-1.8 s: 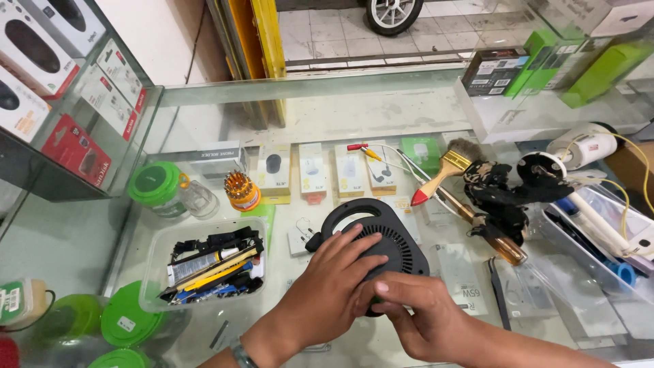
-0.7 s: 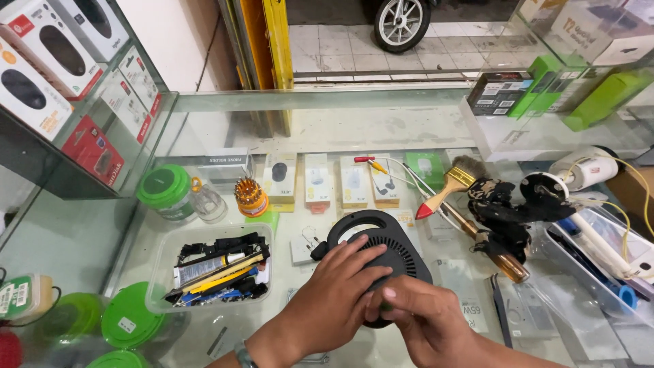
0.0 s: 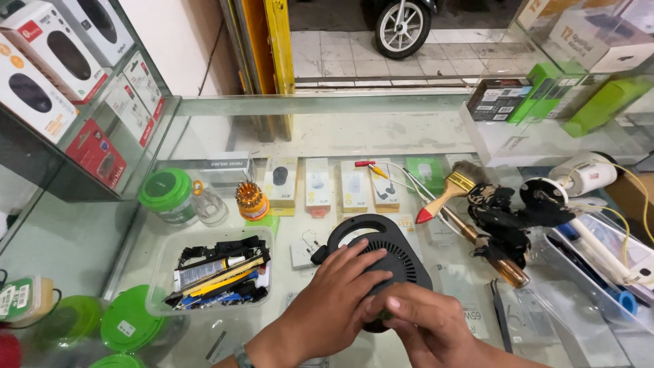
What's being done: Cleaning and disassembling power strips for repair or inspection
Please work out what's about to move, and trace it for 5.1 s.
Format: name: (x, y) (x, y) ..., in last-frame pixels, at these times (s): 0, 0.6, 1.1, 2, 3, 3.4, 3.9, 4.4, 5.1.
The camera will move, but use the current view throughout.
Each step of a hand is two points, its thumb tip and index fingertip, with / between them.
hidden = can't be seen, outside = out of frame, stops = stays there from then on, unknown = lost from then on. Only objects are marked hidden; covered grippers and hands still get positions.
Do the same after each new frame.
green-handled screwdriver: (385, 314) (386, 318) (395, 309) (443, 257) (442, 277) (445, 284) (436, 278) (434, 284) (494, 251)
left hand: (376, 301)/(389, 276) (370, 300)/(388, 276) (372, 298)/(387, 277) (382, 302)/(387, 270) (386, 340)/(391, 266) (383, 339)/(391, 262) (378, 336)/(391, 262) (378, 336)/(387, 264) (380, 339)/(392, 277)
right hand: (394, 315)/(391, 299) (395, 320)/(396, 304) (408, 314)/(406, 293) (446, 264)/(445, 238) (443, 285)/(446, 262) (443, 300)/(449, 273) (448, 287)/(422, 254) (456, 287)/(427, 272) (490, 260)/(532, 226)

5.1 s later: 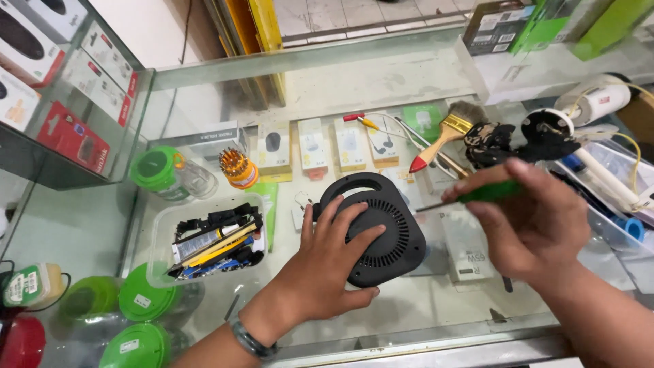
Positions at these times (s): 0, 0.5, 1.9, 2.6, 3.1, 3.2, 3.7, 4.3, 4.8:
black vented power strip with handle: (373, 228) (400, 264) (406, 275) stops
green-handled screwdriver: (478, 195) (436, 191) (413, 196) stops
left hand: (375, 292)/(382, 232) (378, 336)/(406, 276) (381, 348)/(416, 289) stops
right hand: (476, 205)/(515, 163) (438, 196)/(445, 165) (417, 202)/(411, 172) (416, 194)/(403, 177) (417, 193)/(408, 175) (418, 195)/(409, 176) (418, 195)/(408, 177) (418, 196)/(407, 178) (416, 207)/(409, 167)

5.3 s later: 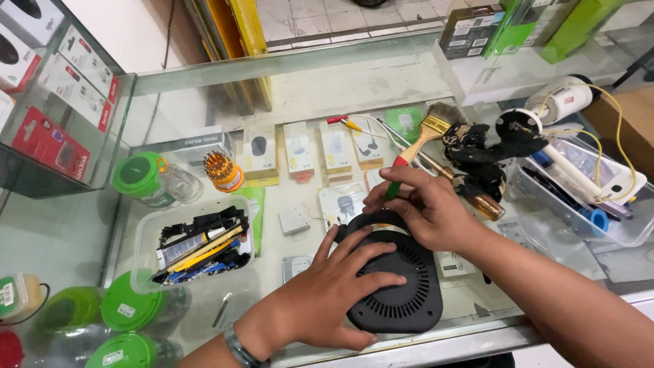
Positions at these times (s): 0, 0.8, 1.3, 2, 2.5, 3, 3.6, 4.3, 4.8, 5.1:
black vented power strip with handle: (392, 272) (393, 272) (392, 273) (392, 273) (393, 269) (393, 264) (381, 214) (392, 229) (398, 251) (400, 252)
green-handled screwdriver: (392, 190) (392, 188) (393, 191) (396, 188) (411, 186) (408, 179) (424, 164) (406, 167) (384, 189) (374, 191)
left hand: (373, 342)/(401, 282) (375, 342)/(403, 283) (373, 342)/(402, 284) (373, 342)/(402, 283) (358, 331)/(401, 292) (363, 322)/(392, 296) (364, 258)/(346, 207) (377, 280)/(342, 181) (381, 303)/(359, 201) (380, 303)/(353, 196)
right hand: (394, 198)/(384, 175) (397, 191)/(383, 173) (396, 194)/(386, 176) (398, 194)/(391, 171) (414, 195)/(427, 163) (413, 185)/(422, 159) (419, 171)/(437, 143) (402, 176)/(417, 144) (386, 197)/(388, 168) (368, 202)/(367, 167)

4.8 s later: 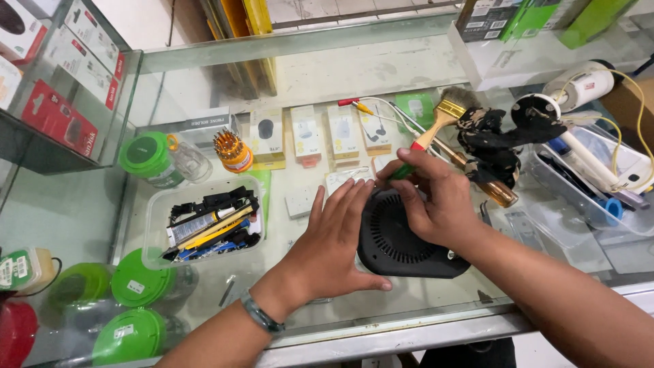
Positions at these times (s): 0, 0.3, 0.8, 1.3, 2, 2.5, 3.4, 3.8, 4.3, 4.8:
black vented power strip with handle: (411, 235) (412, 237) (411, 241) (415, 242) (414, 244) (414, 245) (399, 207) (400, 207) stops
green-handled screwdriver: (400, 173) (389, 174) (384, 180) (381, 183) (382, 186) (381, 186) (400, 204) (394, 208) (381, 223) (386, 213)
left hand: (391, 287)/(372, 184) (390, 286)/(366, 180) (390, 292)/(370, 193) (389, 291)/(373, 206) (391, 294)/(381, 204) (391, 295)/(383, 204) (375, 256)/(357, 187) (378, 254)/(363, 193) (369, 237)/(368, 232) (365, 238)/(365, 231)
right hand: (400, 180)/(405, 150) (382, 186)/(384, 149) (389, 193)/(385, 159) (386, 194)/(379, 163) (387, 194)/(381, 170) (389, 194)/(379, 169) (396, 220)/(407, 180) (397, 218)/(399, 183) (386, 227)/(384, 205) (384, 225)/(385, 189)

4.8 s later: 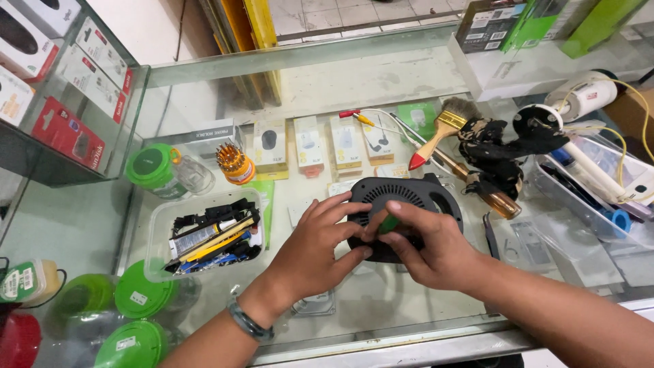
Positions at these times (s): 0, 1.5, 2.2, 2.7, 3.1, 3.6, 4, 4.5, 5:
green-handled screwdriver: (386, 225) (375, 230) (368, 236) (368, 238) (373, 229) (373, 229) (373, 230) (375, 231) (368, 236)
left hand: (366, 250)/(366, 243) (365, 259)/(364, 238) (364, 247)/(358, 249) (364, 250)/(355, 251) (365, 250)/(359, 246) (366, 251)/(362, 243) (366, 251)/(363, 242) (365, 252)/(362, 241) (366, 252)/(358, 244)
right hand: (384, 237)/(384, 201) (377, 237)/(371, 206) (378, 240)/(361, 219) (372, 243)/(356, 224) (376, 230)/(362, 212) (373, 231)/(360, 214) (373, 229)/(360, 213) (377, 231)/(364, 214) (372, 237)/(355, 214)

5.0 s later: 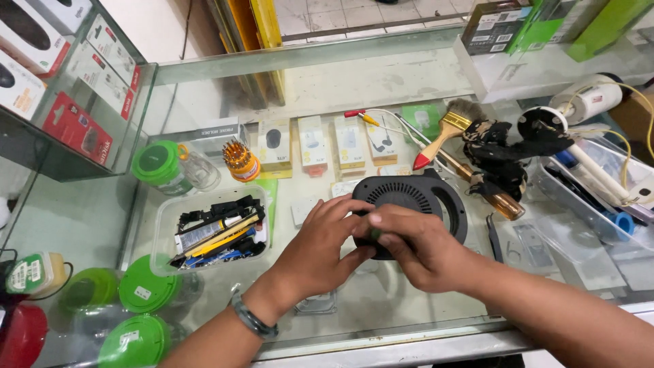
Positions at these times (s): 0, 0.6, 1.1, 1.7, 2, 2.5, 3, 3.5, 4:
green-handled screwdriver: (374, 233) (376, 226) (378, 236) (380, 223) (383, 213) (378, 231) (380, 233) (379, 224) (385, 231)
left hand: (371, 250)/(363, 242) (372, 249)/(364, 246) (373, 249)/(365, 244) (376, 256)/(374, 234) (376, 256)/(375, 230) (373, 254)/(381, 212) (375, 257)/(379, 224) (375, 259)/(375, 229) (376, 268)/(378, 228)
right hand: (378, 234)/(362, 211) (381, 223)/(364, 211) (389, 242)/(381, 222) (389, 228)/(379, 210) (385, 223)/(384, 193) (381, 238)/(369, 211) (371, 247)/(367, 209) (371, 237)/(383, 211) (397, 231)/(377, 218)

